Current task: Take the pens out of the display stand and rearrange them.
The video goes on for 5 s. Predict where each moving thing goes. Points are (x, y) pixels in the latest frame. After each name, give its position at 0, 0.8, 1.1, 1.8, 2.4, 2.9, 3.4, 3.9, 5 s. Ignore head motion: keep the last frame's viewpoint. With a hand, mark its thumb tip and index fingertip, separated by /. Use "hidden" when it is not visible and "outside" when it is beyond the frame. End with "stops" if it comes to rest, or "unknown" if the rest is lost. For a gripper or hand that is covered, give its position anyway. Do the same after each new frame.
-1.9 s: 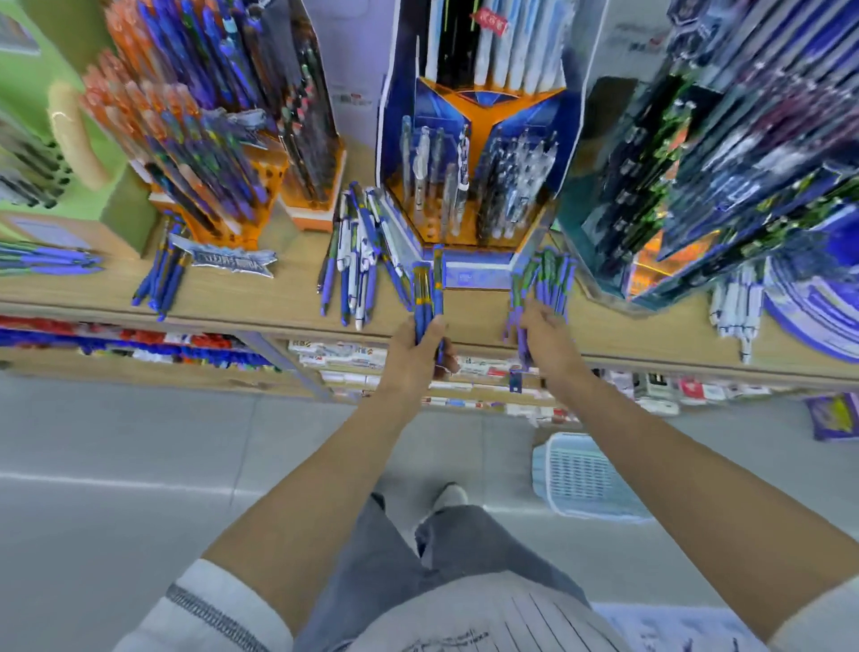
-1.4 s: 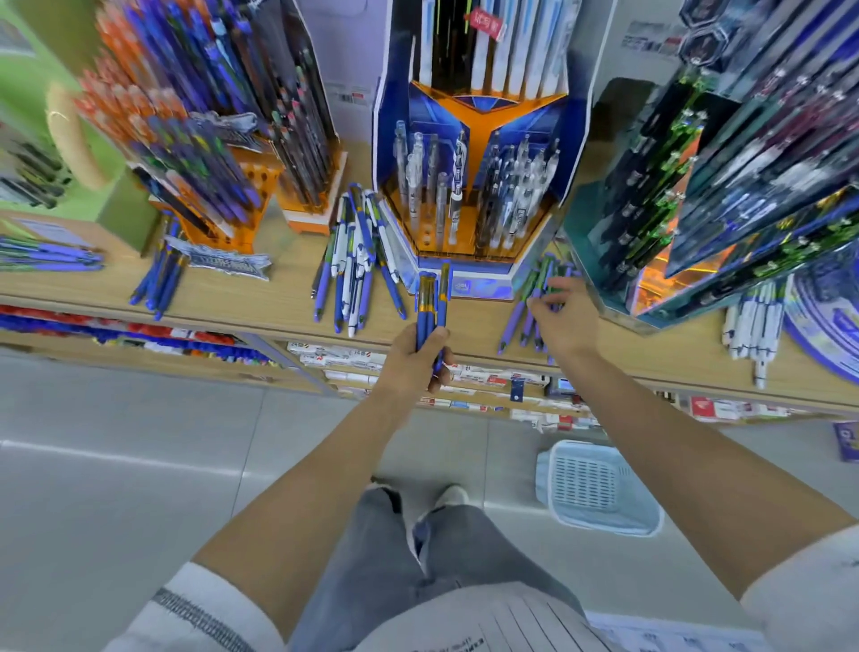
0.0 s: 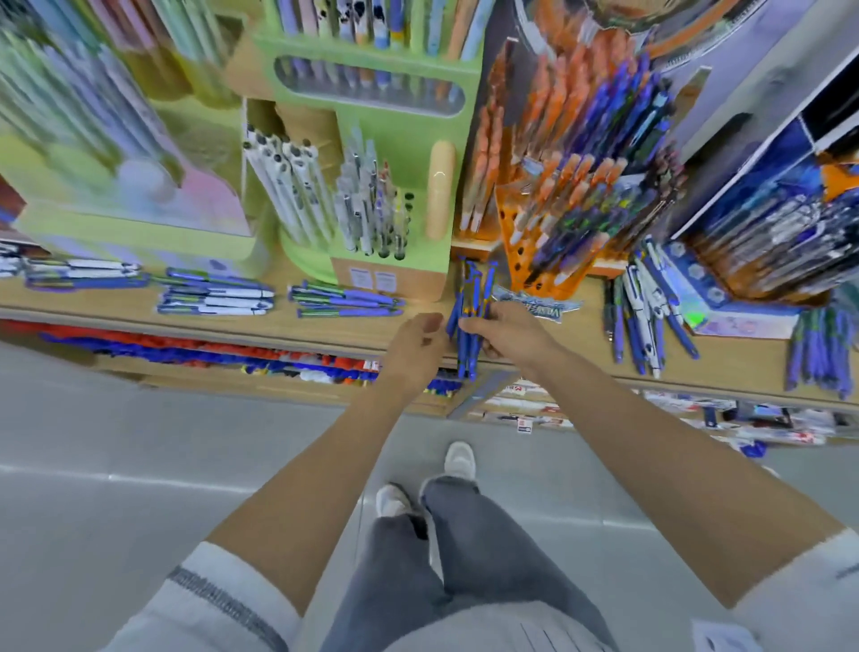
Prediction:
bunch of blue pens with yellow accents: (470, 323) (463, 302) stops
left hand: (443, 330)/(440, 318) (445, 328)/(452, 321) (444, 330)/(448, 308) (483, 327)/(493, 317) (640, 323)/(647, 298) (624, 314)/(614, 305) (622, 316)/(608, 322) (606, 314)/(612, 314) (636, 293)/(633, 313)
right hand: (464, 324)/(466, 328) (464, 335)/(475, 299) (461, 342)/(465, 301) (555, 340)/(542, 324) (659, 305)/(659, 289) (672, 301)/(664, 297) (667, 320)/(681, 319) (644, 297)/(658, 296) (634, 283)/(669, 308)

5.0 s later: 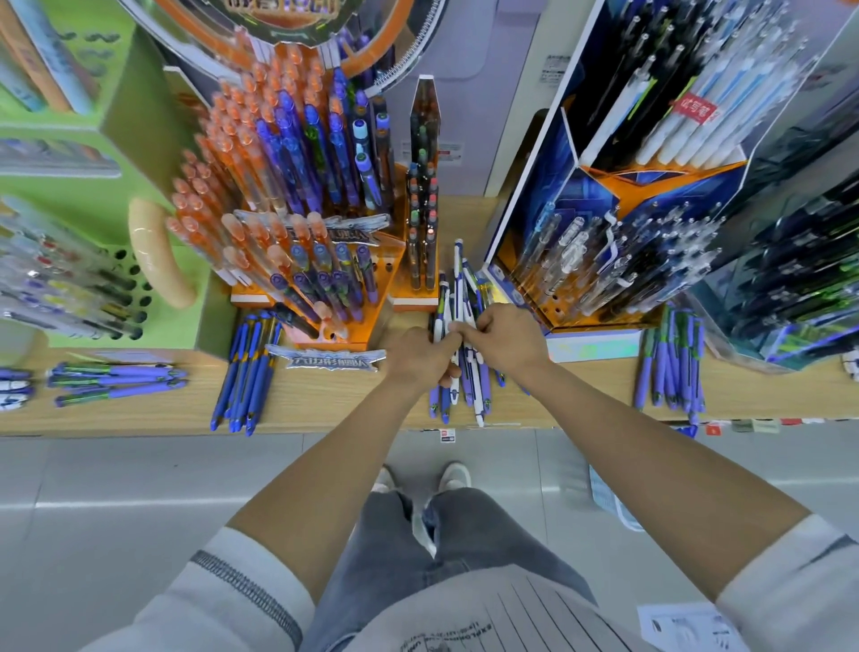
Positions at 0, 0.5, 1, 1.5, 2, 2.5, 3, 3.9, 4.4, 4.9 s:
bunch of white and blue pens: (443, 320) (447, 321) (449, 321) (449, 324) (444, 374) (572, 489) outside outside outside outside
small bunch of white and blue pens: hidden (468, 319) (473, 325) (484, 308) (487, 369) (655, 514) outside outside outside outside
left hand: (453, 331)/(455, 351) (449, 334)/(452, 351) (444, 319)/(460, 350) (459, 343)/(470, 352) (450, 412)/(454, 425) (579, 536)/(567, 546) outside outside outside outside
right hand: (451, 319)/(487, 345) (468, 340)/(481, 347) (476, 346)/(476, 350) (477, 333)/(489, 340) (485, 411)/(482, 407) (624, 539)/(638, 557) outside outside outside outside

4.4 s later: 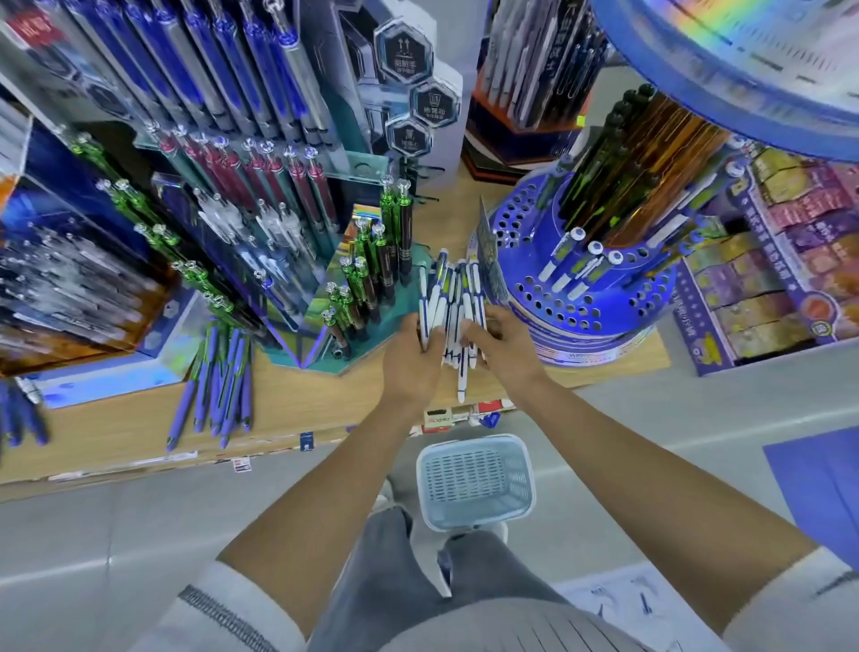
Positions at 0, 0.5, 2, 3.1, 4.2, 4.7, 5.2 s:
bunch of white and blue pens: (434, 301) (437, 300) (435, 336) (435, 336) (435, 336) (435, 336) hidden
small bunch of white and blue pens: (472, 298) (457, 296) (460, 325) (460, 325) hidden hidden hidden
pair of blue pens with yellow accents: (15, 402) (15, 402) (15, 402) (15, 402) outside outside outside
left hand: (437, 322)/(425, 324) (442, 338)/(425, 300) (410, 390)/(411, 359) outside outside outside outside
right hand: (463, 320)/(465, 319) (451, 330)/(463, 301) (467, 361)/(473, 333) (48, 467)/(49, 439) outside outside outside

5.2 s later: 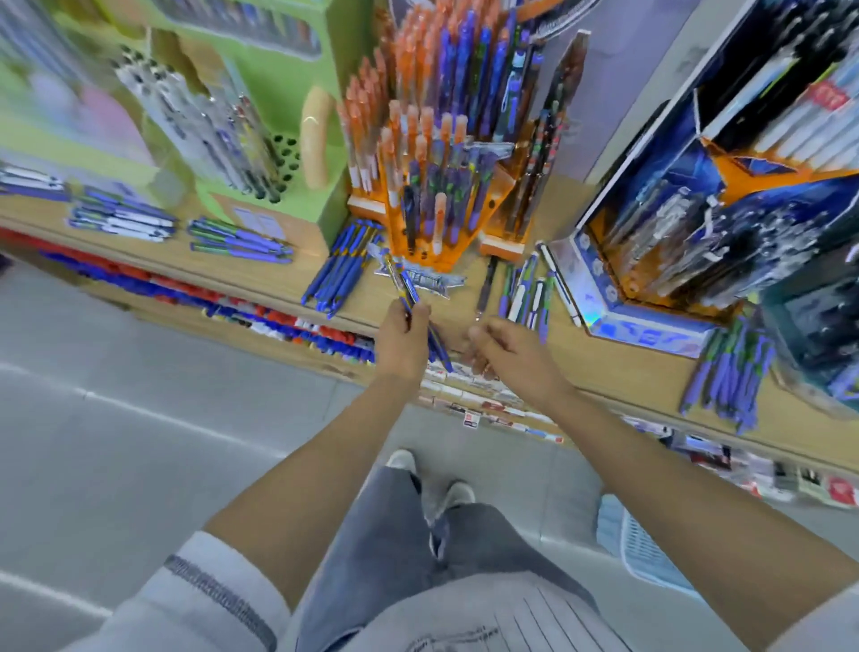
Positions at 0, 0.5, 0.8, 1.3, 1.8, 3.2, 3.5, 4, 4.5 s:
pair of blue pens with yellow accents: (417, 312) (333, 252) (343, 248) (332, 257) (336, 262) (328, 262) stops
bunch of purple pens with green grips: hidden hidden hidden hidden (492, 296) (556, 315) (531, 296) stops
left hand: (425, 302)/(428, 320) (335, 271)/(340, 277) (341, 263)/(346, 279) (318, 267)/(324, 271) (319, 265)/(318, 261) (508, 325)/(504, 308) (493, 319)/(485, 304) (490, 312)/(487, 305) (495, 320)/(483, 316)
right hand: (471, 330)/(463, 342) (331, 300)/(323, 302) (328, 292)/(325, 287) (326, 284)/(342, 280) (330, 283)/(341, 279) (540, 332)/(558, 336) (524, 322)/(538, 311) (518, 322)/(529, 315) (519, 320)/(543, 336)

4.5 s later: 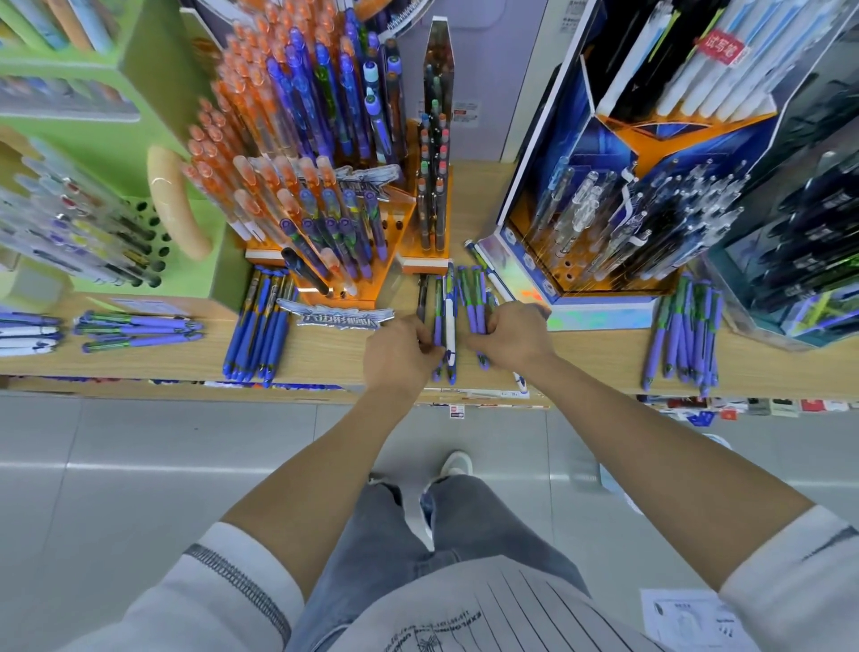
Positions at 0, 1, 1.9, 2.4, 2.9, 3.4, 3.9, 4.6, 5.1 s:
bunch of purple pens with green grips: (474, 304) (510, 319) (670, 374) (702, 321) (697, 322) stops
black pen: (421, 296) (421, 296) (421, 296) (421, 296) (421, 296) (421, 296) (434, 303) (561, 349) (530, 354)
blue pen with yellow accents: (452, 347) (452, 347) (452, 347) (452, 347) (452, 347) (452, 347) (452, 347) (452, 347) (455, 325)
left hand: (441, 342)/(427, 340) (435, 331)/(446, 348) (591, 373)/(586, 372) (682, 366)/(705, 372) (694, 358)/(704, 362) (554, 314)/(558, 311) (440, 326)/(431, 313) (501, 367)/(508, 359) (459, 364)/(461, 344)
right hand: (466, 335)/(493, 349) (504, 345)/(505, 348) (667, 394)/(669, 411) (709, 338)/(718, 316) (691, 341)/(718, 306) (656, 322)/(649, 310) (518, 369)/(508, 345) (555, 360)/(559, 364) (532, 362)/(534, 366)

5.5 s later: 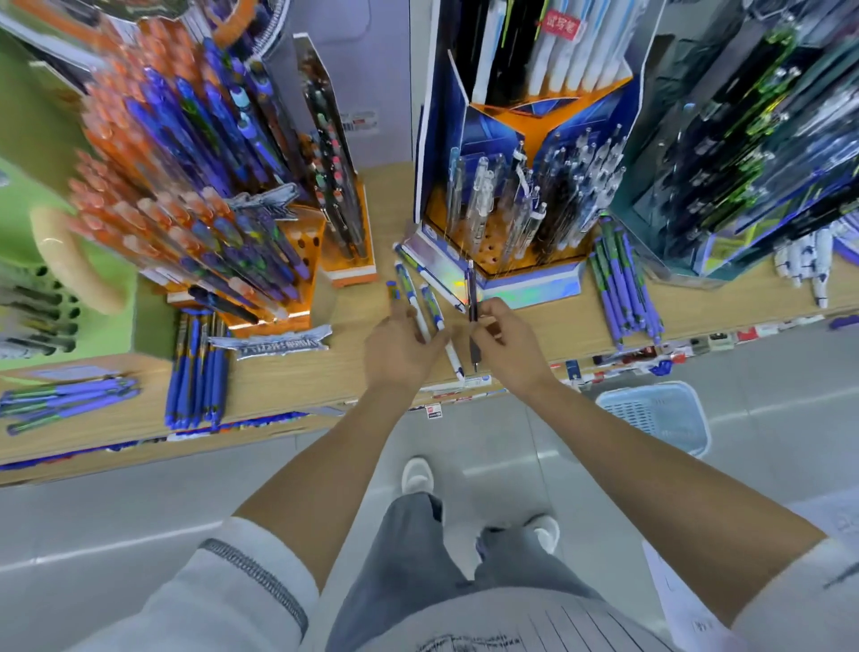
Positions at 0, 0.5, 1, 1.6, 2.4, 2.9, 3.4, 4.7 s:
black pen: (472, 315) (449, 321) (434, 320) (451, 313) (479, 335) (476, 335) (562, 350) outside
three white pens with green grips: (427, 307) (410, 306) (406, 311) (418, 311) (421, 314) (418, 321) (501, 346) (838, 221)
blue pen with yellow accents: (395, 307) (391, 298) (383, 305) (370, 331) (370, 331) (370, 331) (370, 331) hidden
left hand: (449, 327)/(413, 315) (421, 331)/(391, 319) (421, 327)/(391, 339) (431, 311)/(401, 329) (429, 340)/(411, 343) (424, 334)/(420, 346) (501, 365)/(510, 379) (853, 249)/(841, 248)
right hand: (476, 324)/(473, 321) (450, 328)/(449, 321) (431, 325)/(429, 319) (451, 319)/(451, 317) (478, 341)/(475, 340) (477, 338)/(476, 338) (574, 356)/(564, 357) outside

